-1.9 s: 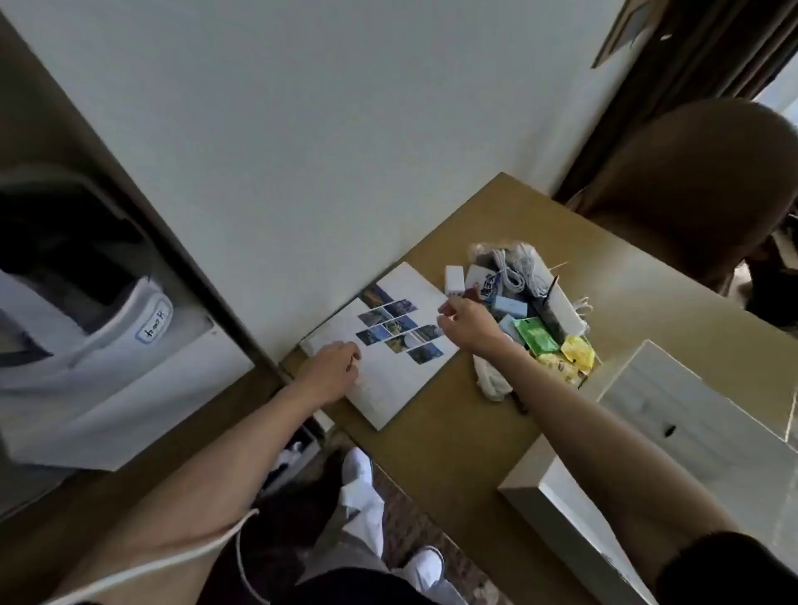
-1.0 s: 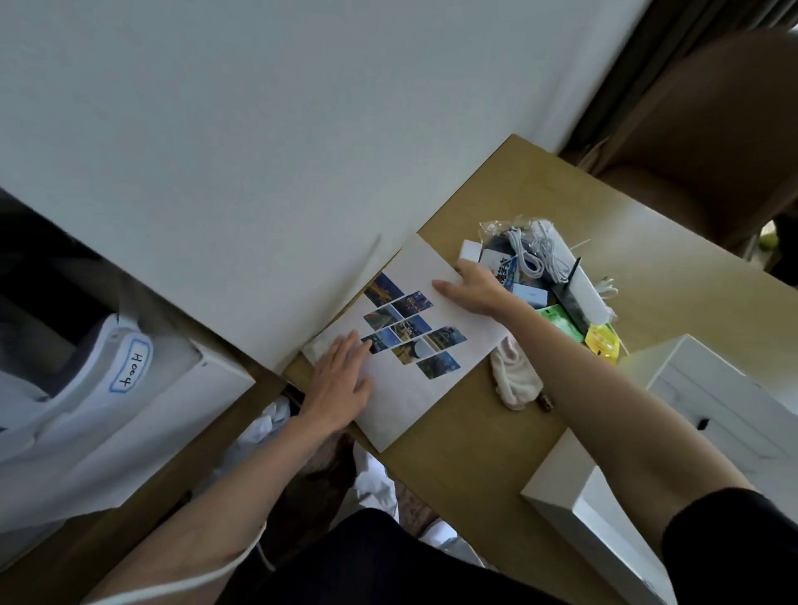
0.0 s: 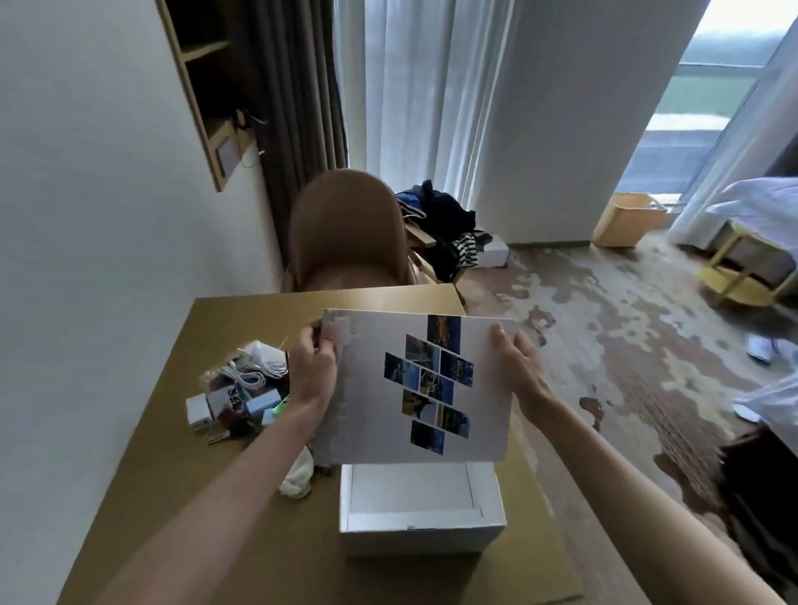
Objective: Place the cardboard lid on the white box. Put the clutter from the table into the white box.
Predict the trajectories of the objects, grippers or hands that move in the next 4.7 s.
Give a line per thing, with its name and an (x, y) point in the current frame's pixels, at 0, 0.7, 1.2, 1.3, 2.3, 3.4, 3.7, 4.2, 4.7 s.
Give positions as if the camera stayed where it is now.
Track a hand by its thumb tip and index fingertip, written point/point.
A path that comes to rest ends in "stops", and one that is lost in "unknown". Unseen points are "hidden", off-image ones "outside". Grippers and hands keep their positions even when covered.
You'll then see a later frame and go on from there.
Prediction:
white cardboard lid with photo collage: (418, 387) (403, 398) (410, 412) (415, 408) (414, 451) (369, 537) stops
white cardboard box: (421, 501) (421, 501) (421, 501) (421, 501) (421, 501) (410, 461) (427, 472) (404, 511) (370, 527)
left hand: (328, 318)/(338, 324) (399, 292)/(402, 301) (413, 319)/(390, 323) (386, 317)/(362, 320) (366, 356)/(370, 359) (343, 447)/(343, 423) (367, 415)/(362, 408) (312, 459)/(321, 458) (300, 456)/(302, 455)
right hand: (496, 325)/(489, 339) (470, 410)/(480, 419) (447, 349)/(445, 347) (457, 347)/(454, 342) (451, 368)/(462, 362) (459, 375)/(446, 361) (496, 403)/(493, 393) (432, 414)/(434, 393) (354, 410)/(382, 423)

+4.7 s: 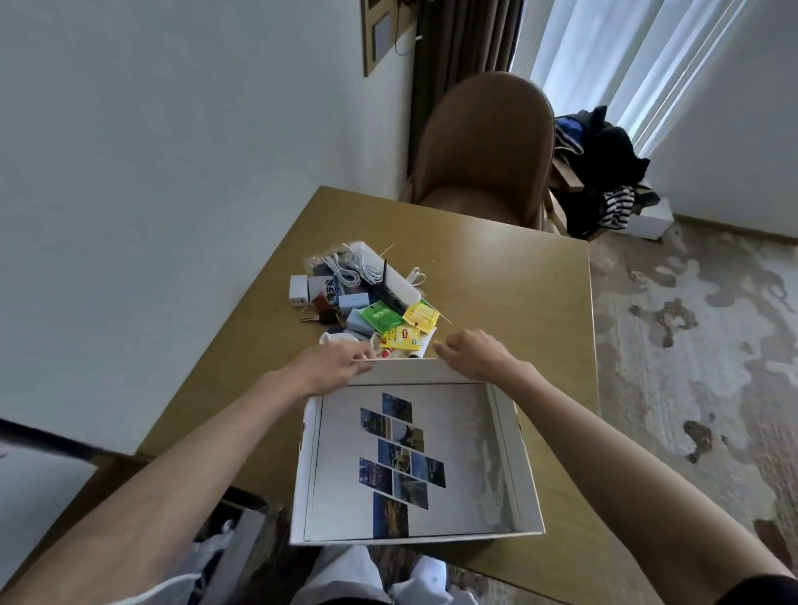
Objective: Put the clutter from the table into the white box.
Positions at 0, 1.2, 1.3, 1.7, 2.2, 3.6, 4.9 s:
yellow tea packet: (401, 338) (407, 297) (408, 290) (387, 318) (364, 381) (344, 402) (344, 402)
green tea packet: (380, 317) (384, 281) (381, 275) (364, 321) (358, 362) (356, 429) (356, 429)
left hand: (371, 363)/(373, 363) (375, 283)/(379, 278) (373, 283)/(374, 275) (372, 318)/(374, 316) (346, 376)/(350, 367) (357, 320)/(363, 316) (382, 329)/(386, 312)
right hand: (434, 340)/(458, 363) (411, 302)/(411, 304) (411, 294)/(413, 292) (387, 320)/(389, 313) (372, 385)/(373, 363) (409, 323)/(414, 334) (431, 311)/(425, 314)

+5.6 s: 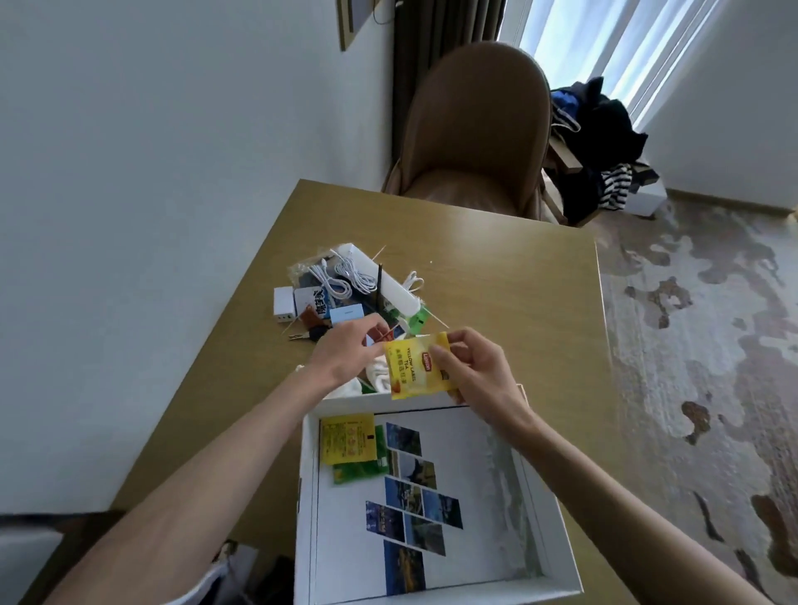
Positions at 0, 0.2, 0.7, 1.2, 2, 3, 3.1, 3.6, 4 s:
yellow tea packet: (419, 365) (371, 443) (339, 444) (346, 440) stops
small red and blue toothpaste tube: (388, 334) (360, 355) (313, 436) (331, 458) (357, 490) stops
small red and blue toothpaste tube: hidden hidden hidden hidden (346, 359) (344, 361) (342, 425) (372, 546) (381, 533)
rolled white sock: (343, 388) (343, 388) (343, 388) (343, 388) (339, 386) (294, 352) (292, 350) (351, 433) (437, 429)
left hand: (392, 345)/(387, 336) (372, 367)/(364, 354) (318, 449)/(314, 426) (354, 495)/(357, 482) (328, 378)/(336, 350) (270, 339)/(270, 336) (264, 339)/(266, 330) (330, 431)/(334, 416) (402, 499)/(397, 455)
right hand: (434, 346)/(433, 349) (385, 419)/(383, 422) (356, 482)/(345, 434) (401, 442)/(391, 426) (359, 351)/(367, 354) (351, 381)/(352, 377) (354, 434)/(354, 428) (380, 484)/(374, 435) (455, 440)/(461, 418)

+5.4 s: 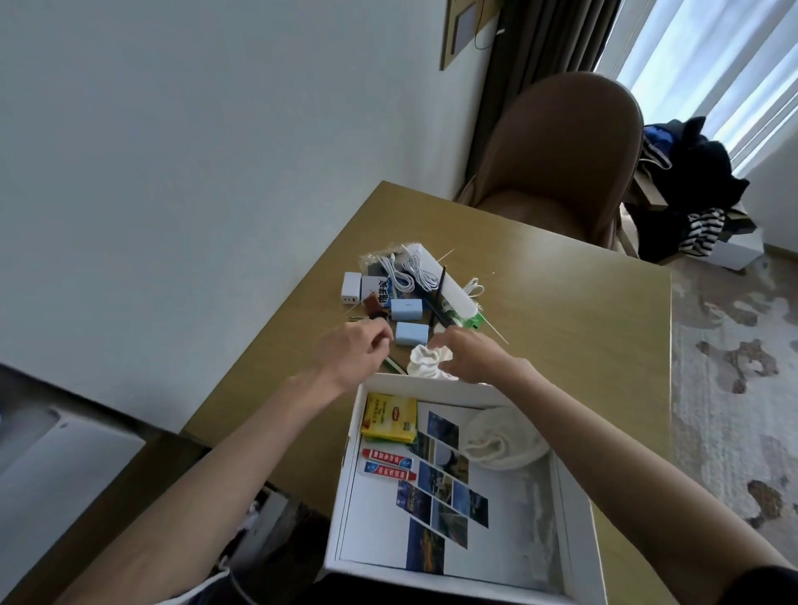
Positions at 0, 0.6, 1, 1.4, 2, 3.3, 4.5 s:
rolled white sock: (430, 362) (434, 361) (483, 323) (487, 433) (505, 441) stops
long green stick packet: (394, 365) (408, 376) (408, 332) (419, 390) (435, 527) (399, 492) (399, 492)
white charger: (352, 287) (352, 287) (352, 287) (352, 287) (352, 287) (350, 282) (413, 384)
light blue charger: (411, 334) (411, 334) (411, 334) (411, 334) (411, 334) (403, 329) (475, 368)
left hand: (386, 337)/(390, 339) (391, 370)/(398, 358) (385, 338)/(383, 331) (380, 403)/(376, 384) (391, 504)/(397, 491) (351, 300)/(350, 282) (418, 403)/(424, 349)
right hand: (445, 361)/(429, 346) (438, 362)/(424, 350) (477, 335)/(481, 322) (495, 441)/(475, 410) (477, 496)/(464, 479) (404, 338)/(401, 318) (472, 376)/(467, 357)

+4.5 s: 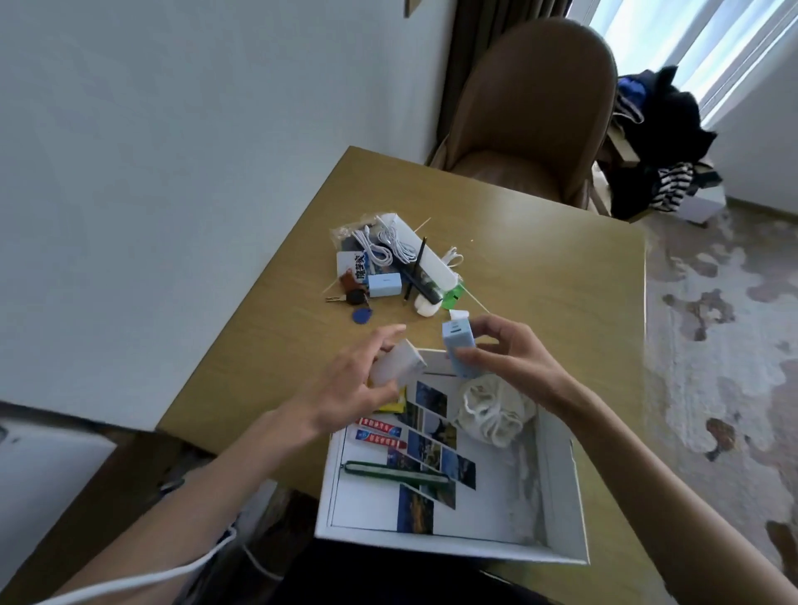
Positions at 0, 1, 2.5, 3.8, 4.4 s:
white charger: (398, 364) (456, 516) hidden (477, 530) (477, 530)
light blue charger: (460, 344) (510, 525) hidden (529, 533) (529, 533)
light blue charger: (384, 284) (384, 284) (381, 286) (442, 416) (423, 518)
blue and white snack packet: (354, 264) (354, 264) (359, 265) (342, 329) (395, 413)
left hand: (403, 383)/(407, 327) (459, 514)/(476, 496) (346, 255)/(345, 238) (287, 320)/(295, 319) (348, 407)/(353, 404)
right hand: (458, 352)/(452, 332) (533, 504)/(493, 483) (388, 293)/(384, 276) (442, 431)/(440, 405) (435, 520)/(436, 511)

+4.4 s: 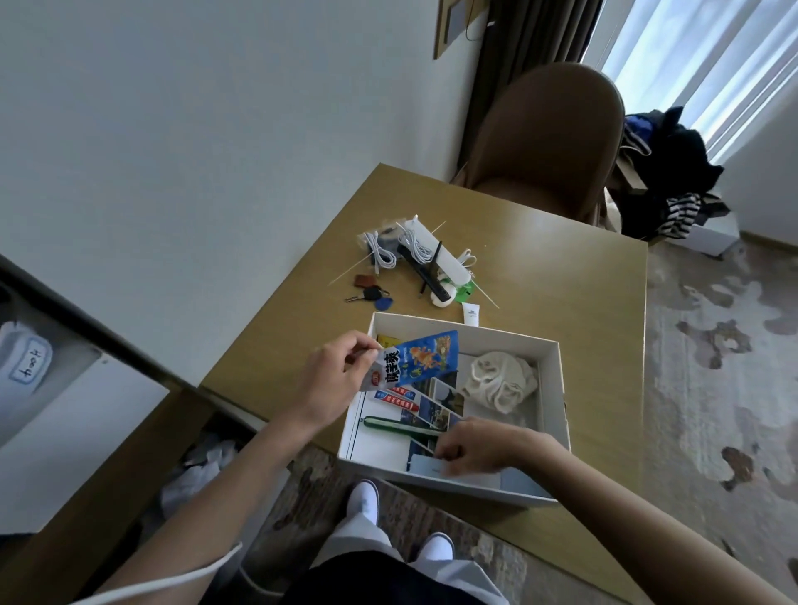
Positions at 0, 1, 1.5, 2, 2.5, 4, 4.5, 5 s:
blue and white snack packet: (411, 361) (426, 357) (421, 352) (424, 360) (420, 359) (418, 376) stops
white tube with black cap: (471, 314) (471, 314) (471, 314) (471, 314) (471, 314) (493, 263) (460, 300) (395, 388)
left hand: (373, 350)/(377, 349) (392, 342)/(397, 343) (387, 338)/(393, 338) (392, 341)/(397, 341) (402, 345)/(408, 339) (428, 283)/(433, 272) (426, 275)/(441, 272) (421, 279)/(442, 264)
right hand: (441, 469)/(442, 465) (414, 465)/(413, 456) (420, 452)/(416, 458) (433, 416)/(422, 415) (438, 357)/(436, 350) (488, 272)/(489, 275) (456, 303)/(448, 292) (416, 391)/(387, 374)

